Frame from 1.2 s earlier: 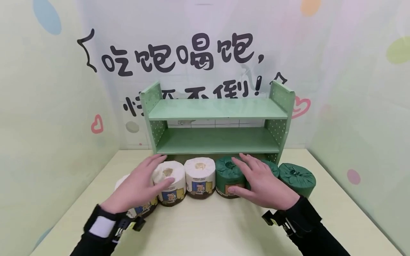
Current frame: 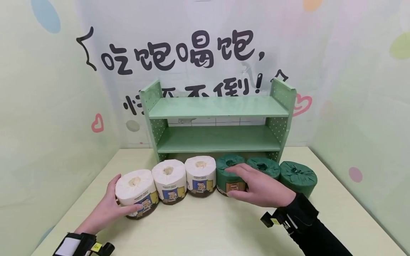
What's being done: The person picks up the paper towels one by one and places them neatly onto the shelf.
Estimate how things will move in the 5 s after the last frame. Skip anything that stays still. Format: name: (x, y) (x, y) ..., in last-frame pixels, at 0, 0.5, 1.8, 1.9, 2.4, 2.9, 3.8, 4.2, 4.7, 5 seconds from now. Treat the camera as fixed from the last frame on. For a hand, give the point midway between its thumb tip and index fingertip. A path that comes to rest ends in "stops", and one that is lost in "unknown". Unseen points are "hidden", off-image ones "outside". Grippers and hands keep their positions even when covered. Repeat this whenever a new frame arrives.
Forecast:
white-wrapped paper roll: (137, 194) (137, 194) (122, 178) (125, 175) (148, 162) (175, 153) (223, 144) (231, 142) (239, 135) (244, 134)
left hand: (124, 188) (127, 190) (112, 172) (115, 170) (136, 156) (163, 146) (213, 139) (218, 134) (226, 130) (232, 129)
right hand: (221, 182) (221, 182) (222, 183) (222, 184) (224, 184) (224, 186) (223, 192) stops

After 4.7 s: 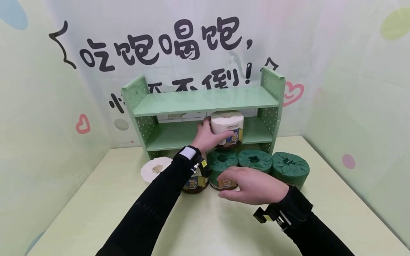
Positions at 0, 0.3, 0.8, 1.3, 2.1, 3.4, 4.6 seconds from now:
white-wrapped paper roll: (227, 129) (233, 128) (242, 125) (247, 123) stops
left hand: (216, 124) (222, 123) (229, 120) (234, 117) (221, 124) (160, 144) (150, 177)

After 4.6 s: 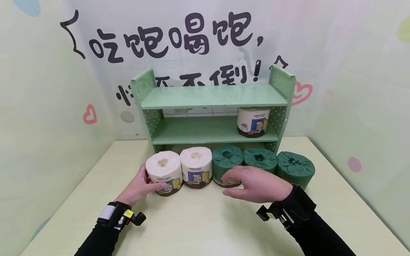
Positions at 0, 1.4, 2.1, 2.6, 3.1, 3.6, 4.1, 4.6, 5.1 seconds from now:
white-wrapped paper roll: (165, 173) (161, 174) (157, 169) (156, 156) (167, 142) (179, 136) (188, 131) (202, 127) (213, 124)
left hand: (155, 170) (153, 169) (149, 164) (147, 149) (159, 135) (171, 129) (177, 128) (192, 123) (203, 120)

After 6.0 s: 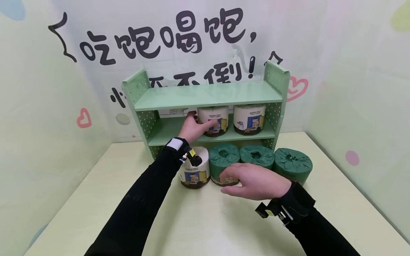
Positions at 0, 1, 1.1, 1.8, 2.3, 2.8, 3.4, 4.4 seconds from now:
left hand: (201, 115) (171, 139) (171, 143) (171, 155) (179, 163) (179, 167) (179, 166) (176, 164)

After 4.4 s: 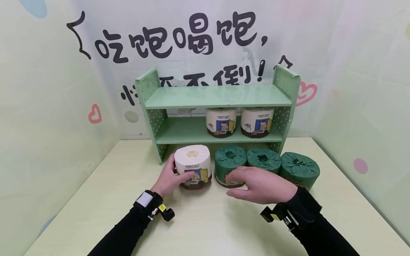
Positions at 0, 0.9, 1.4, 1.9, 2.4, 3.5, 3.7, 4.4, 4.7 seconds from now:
white-wrapped paper roll: (193, 166) (179, 148) (179, 136) (181, 129) (182, 125) stops
left hand: (183, 162) (168, 143) (169, 131) (170, 126) (170, 121) (170, 117) (168, 120) (177, 151) (180, 163)

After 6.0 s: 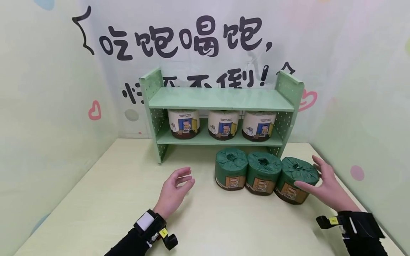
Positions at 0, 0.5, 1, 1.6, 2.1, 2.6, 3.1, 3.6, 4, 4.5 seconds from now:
green-wrapped paper roll: (297, 181) (297, 181) (298, 181) (300, 182) (307, 179) (320, 166) (310, 137) (283, 102) (271, 95) (267, 89)
right hand: (299, 168) (300, 175) (298, 177) (299, 177) (308, 172) (321, 161) (315, 130) (285, 95) (273, 88) (270, 84)

